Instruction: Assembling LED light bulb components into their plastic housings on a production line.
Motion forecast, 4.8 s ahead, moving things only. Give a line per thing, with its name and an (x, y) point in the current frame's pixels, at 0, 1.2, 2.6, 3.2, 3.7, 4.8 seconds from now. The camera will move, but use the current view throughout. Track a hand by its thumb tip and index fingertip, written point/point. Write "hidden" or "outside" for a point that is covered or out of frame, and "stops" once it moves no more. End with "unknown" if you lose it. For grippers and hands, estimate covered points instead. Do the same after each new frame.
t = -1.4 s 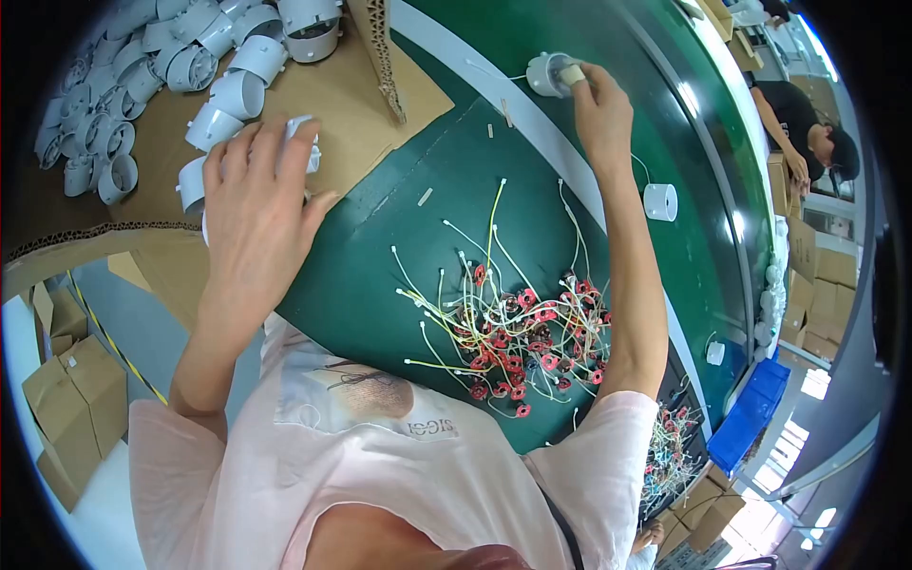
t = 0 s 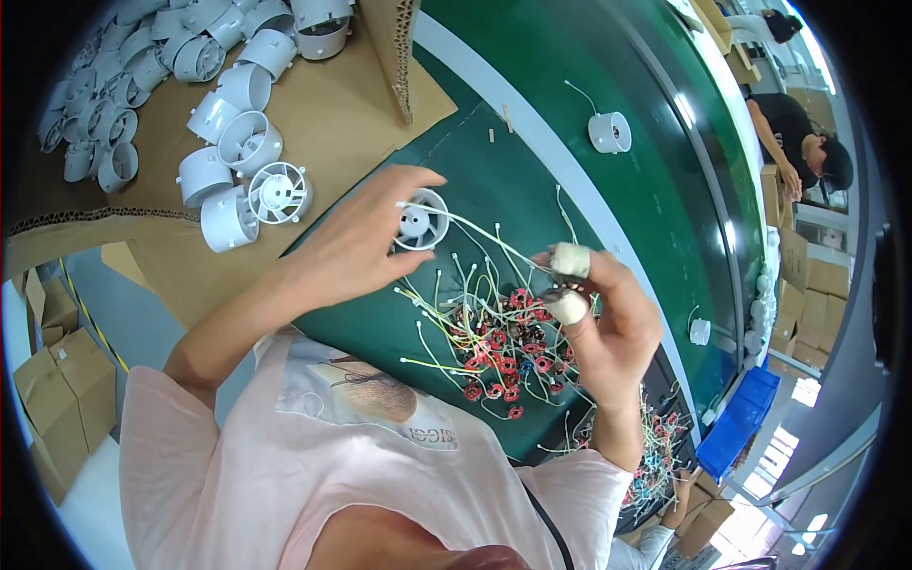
white plastic housing: (419, 221) (423, 217) (428, 221) (549, 115) (574, 60) (574, 60)
white plastic housing: (279, 192) (279, 192) (279, 192) (279, 192) (451, 167) (402, 203)
wired red ring component: (573, 285) (435, 241) (432, 226) (563, 119) (579, 59) (579, 59)
left hand: (417, 247)/(445, 188) (417, 245)/(441, 170) (433, 253)/(444, 181) (368, 221)/(362, 142) (430, 194)/(472, 151) (408, 265)/(435, 169)
right hand: (545, 306)/(556, 262) (464, 257)/(449, 217) (459, 237)/(446, 207) (562, 133)/(567, 110) (594, 268)/(596, 246) (573, 285)/(590, 242)

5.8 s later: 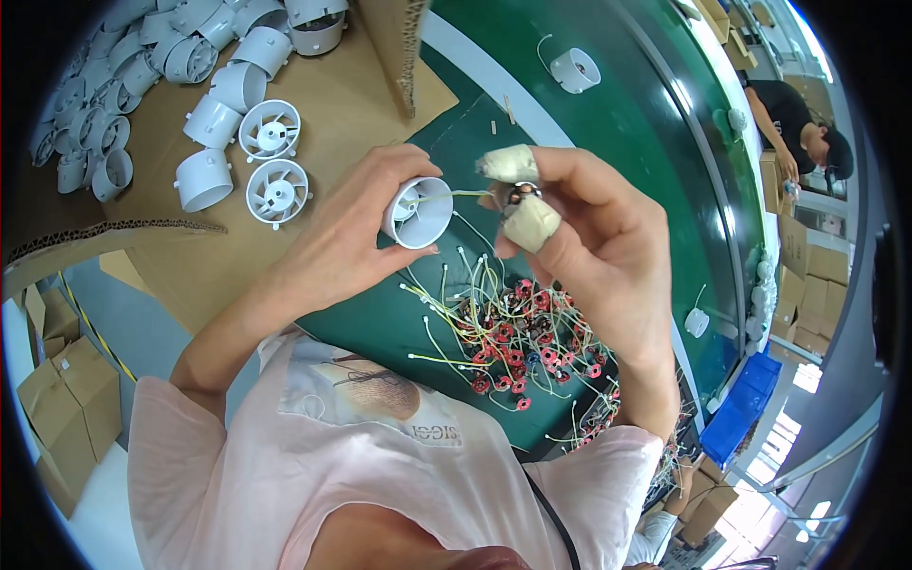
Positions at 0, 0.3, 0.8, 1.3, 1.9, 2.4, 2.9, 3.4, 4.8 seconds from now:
white plastic housing: (419, 212) (399, 212) (427, 207) (441, 211) (604, 110) (600, 89) (600, 89) (600, 89) hidden
white plastic housing: (269, 131) (269, 131) (269, 131) (269, 131) (269, 131) (374, 118) (466, 226) (426, 214) (418, 248)
wired red ring component: (522, 195) (432, 211) (435, 210) (444, 213) (610, 111) (604, 88) (604, 88) (604, 88) hidden
wired red ring component: hidden hidden hidden hidden hidden (607, 283) (644, 277) (624, 286) (489, 346)
left hand: (423, 239)/(434, 169) (412, 242)/(411, 164) (422, 245)/(442, 160) (435, 243)/(450, 167) (326, 169)/(310, 109) (401, 164)/(401, 137) (460, 251)/(485, 232) (443, 269)/(450, 171) (402, 299)/(444, 216)
right hand: (507, 224)/(491, 168) (448, 233)/(435, 196) (462, 229)/(445, 189) (464, 226)/(457, 194) (613, 122)/(612, 104) (607, 292)/(601, 276) (649, 288)/(652, 262) (607, 293)/(633, 262) (514, 342)/(483, 340)

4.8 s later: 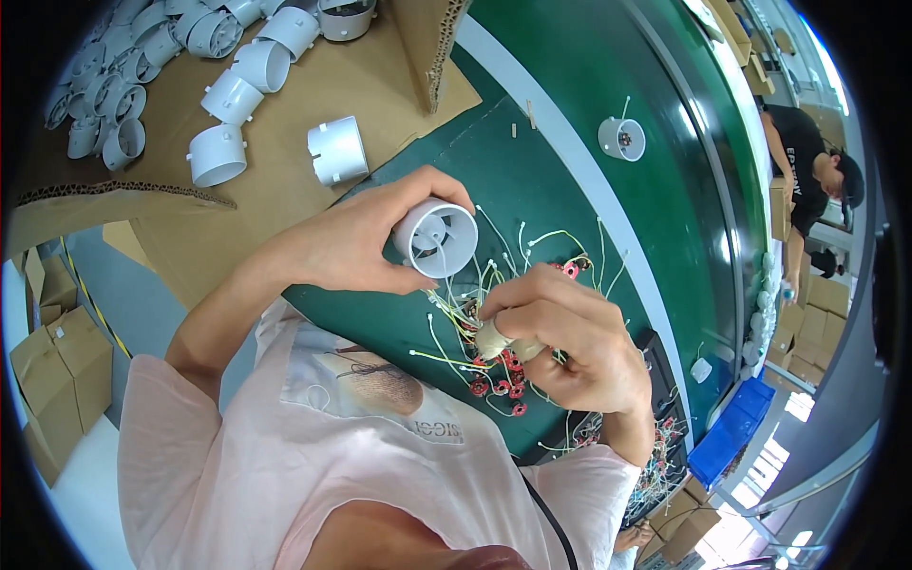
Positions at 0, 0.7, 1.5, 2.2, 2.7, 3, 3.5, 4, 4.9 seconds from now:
white plastic housing: (436, 238) (431, 274) (475, 234) (494, 232) (512, 236) (531, 226) (664, 141) (663, 69) (663, 69)
white plastic housing: (338, 151) (338, 151) (338, 151) (338, 151) (338, 151) (338, 151) (338, 151) (400, 170) (415, 200)
wired red ring component: (510, 339) (502, 349) (508, 235) (521, 233) (533, 243) (549, 234) (674, 144) (665, 67) (665, 67)
wired red ring component: hidden hidden hidden hidden hidden hidden hidden (627, 274) (639, 255)
left hand: (421, 286)/(470, 205) (402, 312)/(459, 256) (456, 278)/(500, 195) (476, 262)/(509, 194) (495, 271)/(525, 204) (511, 261)/(544, 195) (444, 186)/(485, 116) (405, 194)/(464, 130) (391, 247)/(424, 154)
right hand: (534, 337)/(507, 331) (551, 335)/(505, 319) (499, 244)/(515, 206) (512, 242)/(520, 216) (513, 248)/(524, 222) (534, 234)/(544, 211) (665, 146)/(664, 136) (614, 276)/(620, 262) (632, 275)/(658, 220)

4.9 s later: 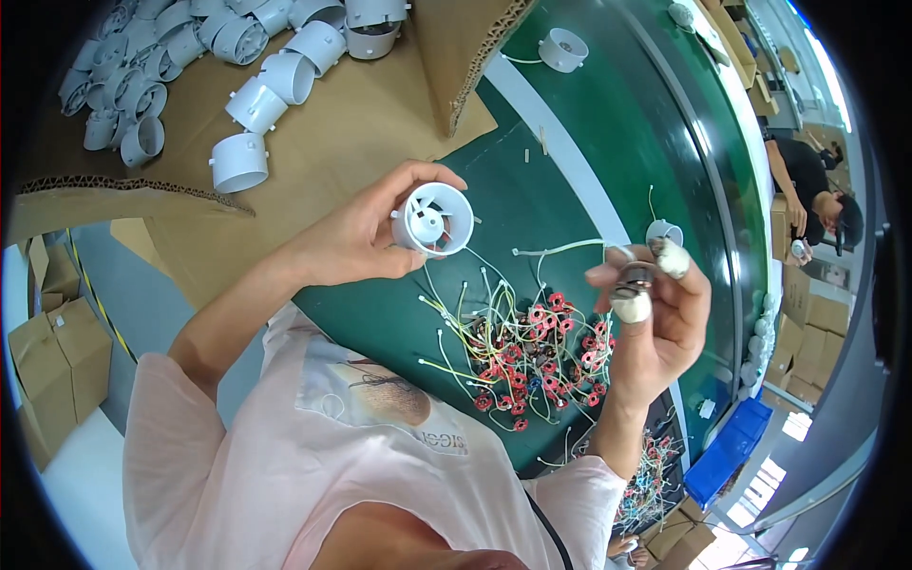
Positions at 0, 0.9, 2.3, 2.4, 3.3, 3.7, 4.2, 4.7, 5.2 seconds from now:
white plastic housing: (433, 219) (434, 216) (477, 242) (477, 239) (651, 156) stops
white plastic housing: (375, 9) (375, 9) (375, 9) (375, 9) (394, 37) (462, 218) (463, 238) (448, 250) (444, 252)
wired red ring component: (636, 278) (526, 211) (500, 239) (496, 236) (654, 156) (654, 156) (654, 156) (654, 156) hidden
wired red ring component: hidden hidden hidden hidden hidden (620, 303) (664, 311) (606, 257) (515, 242)
left hand: (421, 263)/(453, 182) (429, 263)/(449, 175) (464, 268)/(499, 199) (467, 263)/(501, 196) (444, 65)/(453, 26) (477, 249)/(505, 234) (470, 270)/(493, 200) (444, 290)/(486, 214) (426, 290)/(474, 223)
right hand: (630, 294)/(654, 249) (511, 227)/(537, 189) (503, 252)/(501, 227) (506, 245)/(509, 221) (634, 263)/(634, 246) (593, 304)/(592, 284) (639, 315)/(646, 289) (591, 285)/(612, 250) (521, 261)/(540, 236)

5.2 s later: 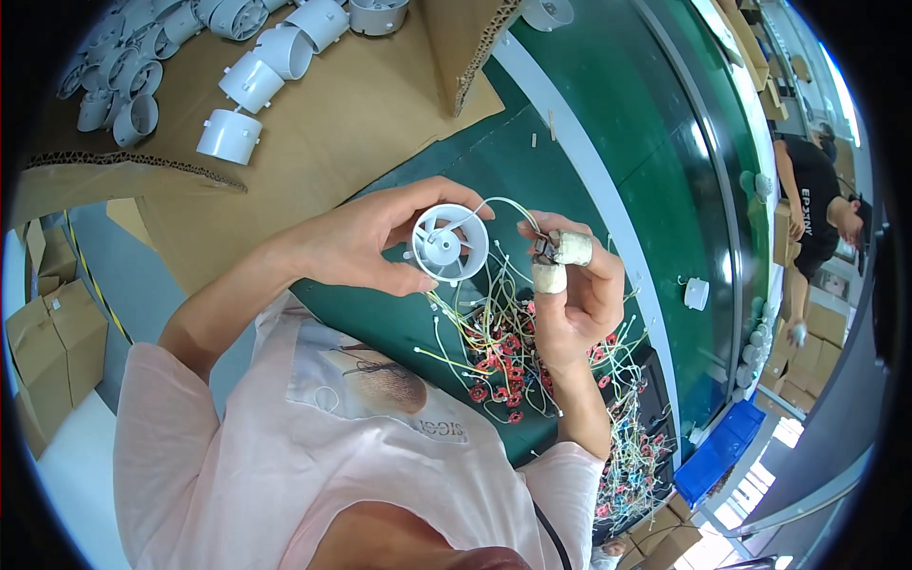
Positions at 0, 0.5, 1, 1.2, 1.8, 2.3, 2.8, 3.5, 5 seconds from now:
white plastic housing: (449, 242) (477, 259) (487, 269) (497, 270) (500, 242) (656, 123) (635, 102) (635, 102) hidden
white plastic housing: (378, 13) (378, 13) (378, 13) (378, 13) (378, 13) (398, 3) (460, 156) (462, 225) (457, 208)
wired red ring component: (547, 251) (533, 266) (525, 287) (529, 283) (525, 247) (674, 141) (661, 99) (630, 33) hidden
wired red ring component: hidden hidden hidden hidden hidden hidden (607, 289) (687, 311) (600, 251)
left hand: (429, 287)/(485, 215) (465, 281)/(518, 221) (468, 299)/(513, 227) (478, 299)/(525, 230) (487, 275)/(528, 212) (447, 40)/outside (490, 190)/(507, 171) (497, 268)/(531, 192) (466, 247)/(483, 164)
right hand: (537, 261)/(560, 234) (515, 282)/(508, 240) (517, 291)/(524, 258) (516, 285)/(524, 258) (514, 261)/(525, 227) (666, 151)/(669, 142) (607, 293)/(609, 278) (666, 323)/(676, 279) (617, 256)/(585, 224)

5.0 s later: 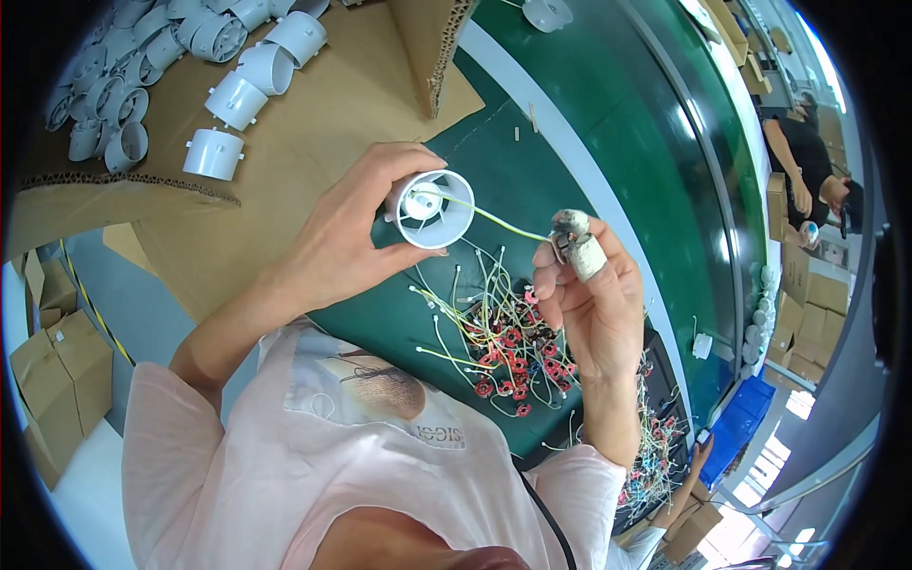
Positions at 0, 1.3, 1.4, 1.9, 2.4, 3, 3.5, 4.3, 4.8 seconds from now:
white plastic housing: (432, 208) (499, 230) (497, 232) (477, 207) (631, 115) (631, 115) (631, 115) (631, 115) hidden
white plastic housing: (296, 37) (296, 37) (296, 37) (296, 37) (309, 38) (477, 210) (463, 224) (448, 235) (453, 243)
wired red ring component: (564, 239) (526, 234) (518, 235) (491, 212) (635, 115) (635, 115) (635, 115) hidden hidden
wired red ring component: hidden hidden hidden hidden hidden (600, 321) (649, 298) (557, 253) (541, 241)
left hand: (437, 247)/(441, 164) (485, 258)/(522, 190) (486, 257)/(519, 194) (471, 252)/(487, 170) (331, 69)/(329, 15) (499, 244)/(558, 219) (473, 264)/(508, 197) (416, 267)/(480, 208) (437, 274)/(488, 219)
right hand: (586, 243)/(554, 213) (519, 243)/(531, 222) (513, 243)/(529, 220) (471, 219)/(485, 192) (657, 156)/(656, 144) (605, 327)/(604, 308) (652, 304)/(660, 277) (583, 251)/(549, 234) (560, 242)/(531, 220)

